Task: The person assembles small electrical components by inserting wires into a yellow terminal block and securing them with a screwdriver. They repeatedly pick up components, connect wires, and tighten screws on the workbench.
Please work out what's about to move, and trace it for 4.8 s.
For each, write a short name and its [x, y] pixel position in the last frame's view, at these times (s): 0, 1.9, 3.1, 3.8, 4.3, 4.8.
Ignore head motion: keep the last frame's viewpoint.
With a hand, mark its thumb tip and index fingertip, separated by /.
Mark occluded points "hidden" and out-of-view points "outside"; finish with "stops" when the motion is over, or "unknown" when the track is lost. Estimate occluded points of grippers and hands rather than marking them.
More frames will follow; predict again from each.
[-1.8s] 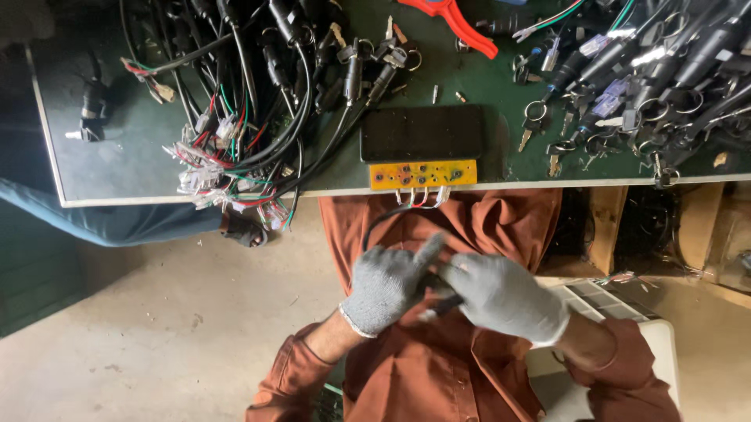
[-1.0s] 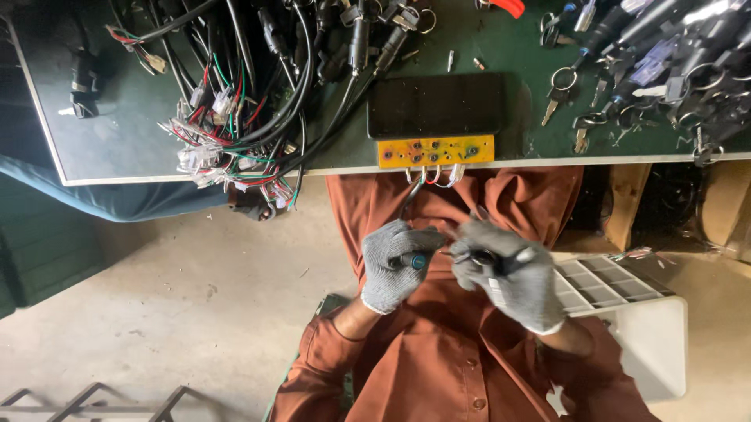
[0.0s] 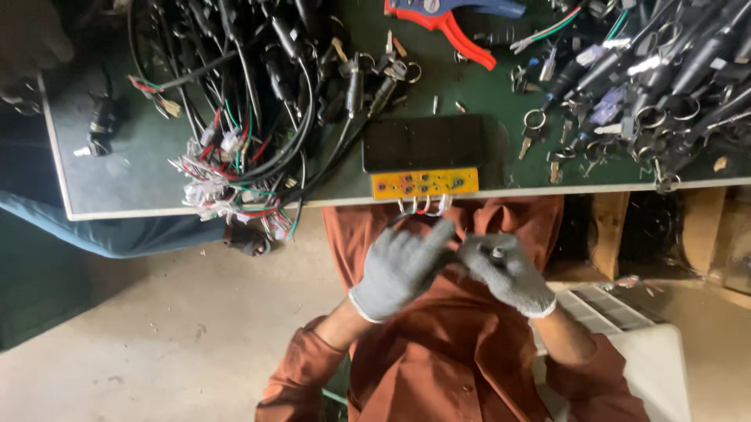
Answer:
black ignition switch with cable and keys: [437, 260] [300, 21] stops
left hand: [440, 261]/[439, 225] [319, 139]/[306, 112] [424, 225]/[426, 216] [431, 226]/[432, 218] [428, 216]/[423, 221] [417, 212]/[403, 226]
right hand: [465, 254]/[471, 270] outside [456, 222]/[458, 212] [447, 223]/[439, 221] [450, 210]/[446, 213] [443, 216]/[438, 218]

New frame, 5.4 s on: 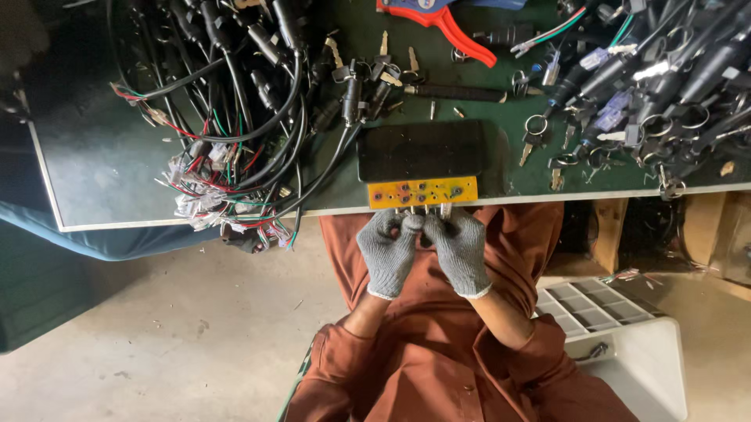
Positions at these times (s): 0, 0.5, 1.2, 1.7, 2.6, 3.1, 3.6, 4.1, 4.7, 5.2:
black ignition switch with cable and keys: [422, 232] [417, 232] [480, 216] [449, 302] [421, 269] [433, 267] [350, 120] [288, 17] stops
left hand: [416, 216]/[411, 223] [406, 222]/[400, 222] [442, 218]/[404, 209] [449, 299]/[439, 268] [428, 263]/[438, 256] [437, 268]/[436, 261] [329, 164]/[307, 132] [317, 122]/[281, 89] stops
right hand: [432, 216]/[437, 223] [426, 217]/[427, 217] [484, 216]/[483, 199] [458, 304]/[465, 307] [476, 272]/[466, 257] [460, 269]/[458, 264] [519, 281]/[502, 252] [479, 190]/[476, 170] [534, 129]/[540, 106] outside

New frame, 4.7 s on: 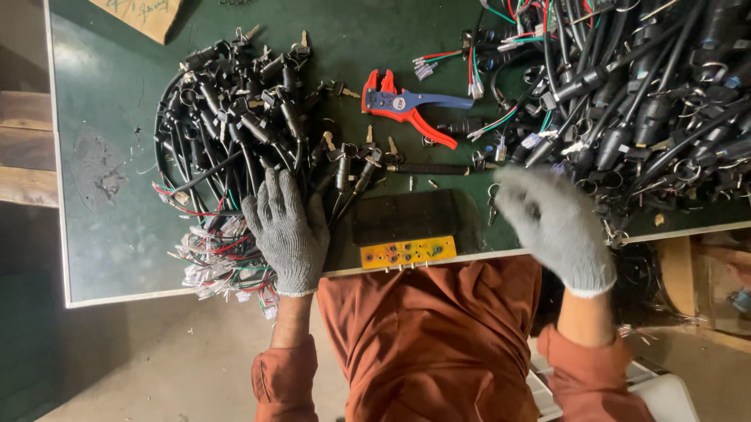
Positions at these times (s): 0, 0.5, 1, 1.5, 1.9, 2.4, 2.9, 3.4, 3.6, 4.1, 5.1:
black ignition switch with cable and keys: hidden hidden hidden hidden [620, 65] [634, 79] [647, 92] [606, 164] [580, 230] [437, 318] [439, 305]
left hand: [313, 194]/[283, 171] [313, 193]/[283, 171] [314, 194]/[285, 171] [316, 194]/[285, 170] [316, 195]/[286, 170] [316, 197]/[287, 173] [317, 198]/[287, 174] [317, 197]/[289, 172] [314, 198]/[283, 173] [439, 309]/[443, 302] [447, 302]/[446, 290]
right hand: [499, 195]/[500, 176] [524, 50]/[548, 60] [541, 56]/[554, 47] [522, 84]/[531, 91] [601, 96]/[588, 93] [656, 109]/[657, 86] [628, 105]/[622, 108] [704, 194]/[695, 189] [683, 217]/[679, 212] [436, 294]/[437, 280] [568, 341]/[557, 314]

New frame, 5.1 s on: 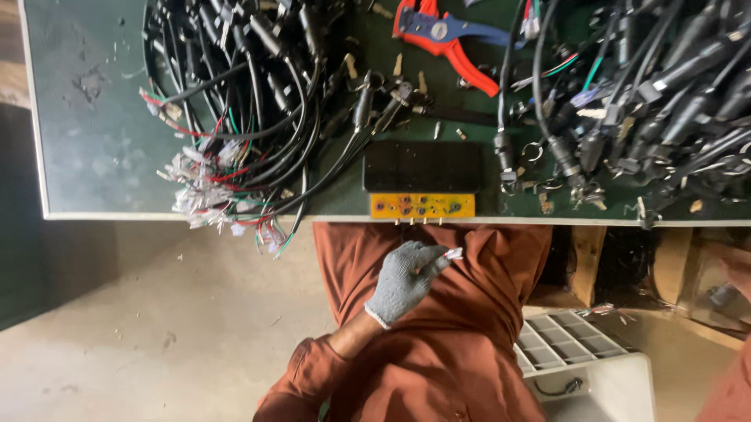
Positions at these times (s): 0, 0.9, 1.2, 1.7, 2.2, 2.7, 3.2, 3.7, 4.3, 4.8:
black ignition switch with cable and keys: [437, 263] [424, 249] [436, 260] [429, 253] [427, 251] [430, 252] [413, 247] [413, 250] [415, 246] [414, 243]
left hand: [445, 261]/[446, 249] [432, 247]/[430, 238] [429, 260]/[426, 247] [424, 242]/[420, 240] [426, 237]/[424, 240] [425, 234]/[416, 237] [403, 240]/[401, 233] [404, 246]/[400, 249] [406, 242]/[402, 246] [408, 240]/[404, 245]
right hand: [576, 318]/[569, 290] [501, 313]/[506, 283] [433, 264]/[435, 240] [439, 245]/[439, 250] [439, 237]/[435, 238] [472, 245]/[437, 241] [418, 247]/[422, 247] [418, 233]/[420, 239] [419, 237]/[420, 237] [418, 244]/[419, 238]

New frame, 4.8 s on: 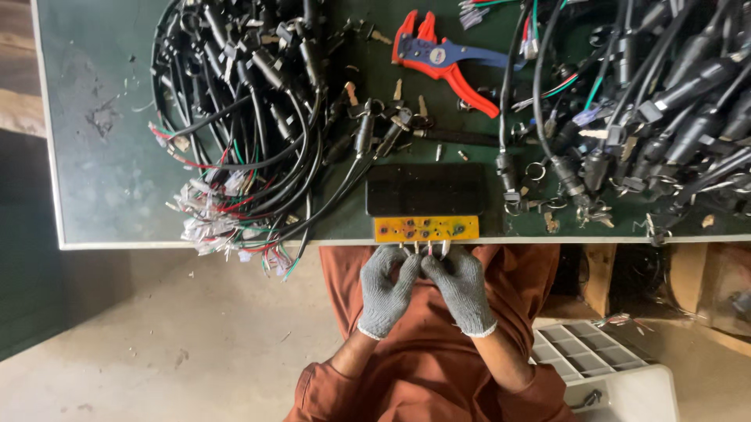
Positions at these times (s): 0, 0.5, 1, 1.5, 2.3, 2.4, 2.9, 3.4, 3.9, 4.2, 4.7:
black ignition switch with cable and keys: [421, 260] [422, 263] [415, 264] [408, 266] [414, 266] [418, 270] [492, 300] [486, 347] [463, 344] [444, 348] [433, 329]
left hand: [414, 258]/[411, 263] [417, 257]/[415, 260] [407, 258]/[409, 250] [397, 258]/[395, 264] [402, 252]/[398, 255] [411, 256]/[402, 257] [414, 250]/[403, 250] [418, 257]/[414, 248] [405, 253]/[402, 251] [399, 248]/[397, 256] [406, 244]/[402, 246]
right hand: [425, 260]/[426, 254] [426, 261]/[428, 254] [422, 257]/[423, 258] [419, 257]/[420, 257] [413, 258]/[416, 247] [415, 246]/[418, 233] [496, 306]/[486, 294] [500, 362]/[514, 349] [468, 359]/[491, 349] [453, 361]/[474, 356] [448, 343]/[462, 341]

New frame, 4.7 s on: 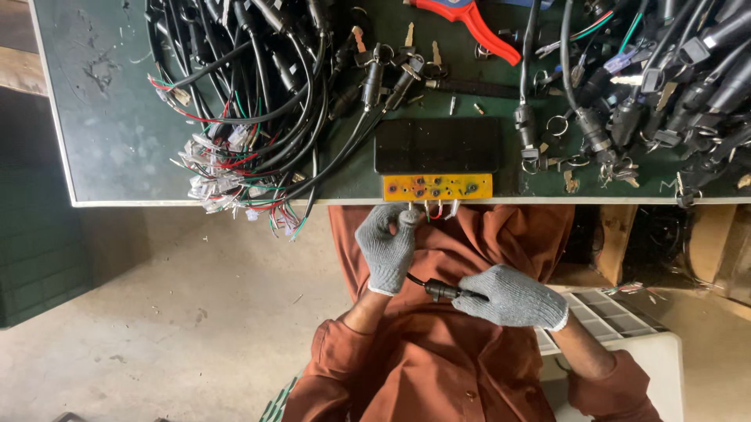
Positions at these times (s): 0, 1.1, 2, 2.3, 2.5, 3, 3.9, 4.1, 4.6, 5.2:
black ignition switch with cable and keys: [441, 290] [443, 282] [423, 271] [428, 267] [439, 269] [452, 250] [336, 62] stops
black ignition switch with cable and keys: [593, 130] [593, 130] [593, 130] [593, 130] [593, 130] [593, 130] [415, 261] [453, 231] [443, 224] [440, 223]
left hand: [416, 207]/[412, 208] [442, 284]/[449, 245] [440, 267]/[453, 261] [440, 265]/[448, 254] [441, 264]/[442, 254] [455, 271]/[453, 242] [414, 238]/[411, 209] [449, 240]/[455, 234] [423, 222]/[424, 212] [437, 215]/[427, 225]
right hand: [456, 304]/[469, 304] [450, 301]/[454, 294] [471, 271]/[475, 258] [474, 276]/[468, 265] [452, 277]/[459, 272] [473, 248]/[478, 250] [421, 244]/[410, 243] [462, 215]/[455, 209] [473, 222]/[458, 220] [452, 209]/[452, 221]

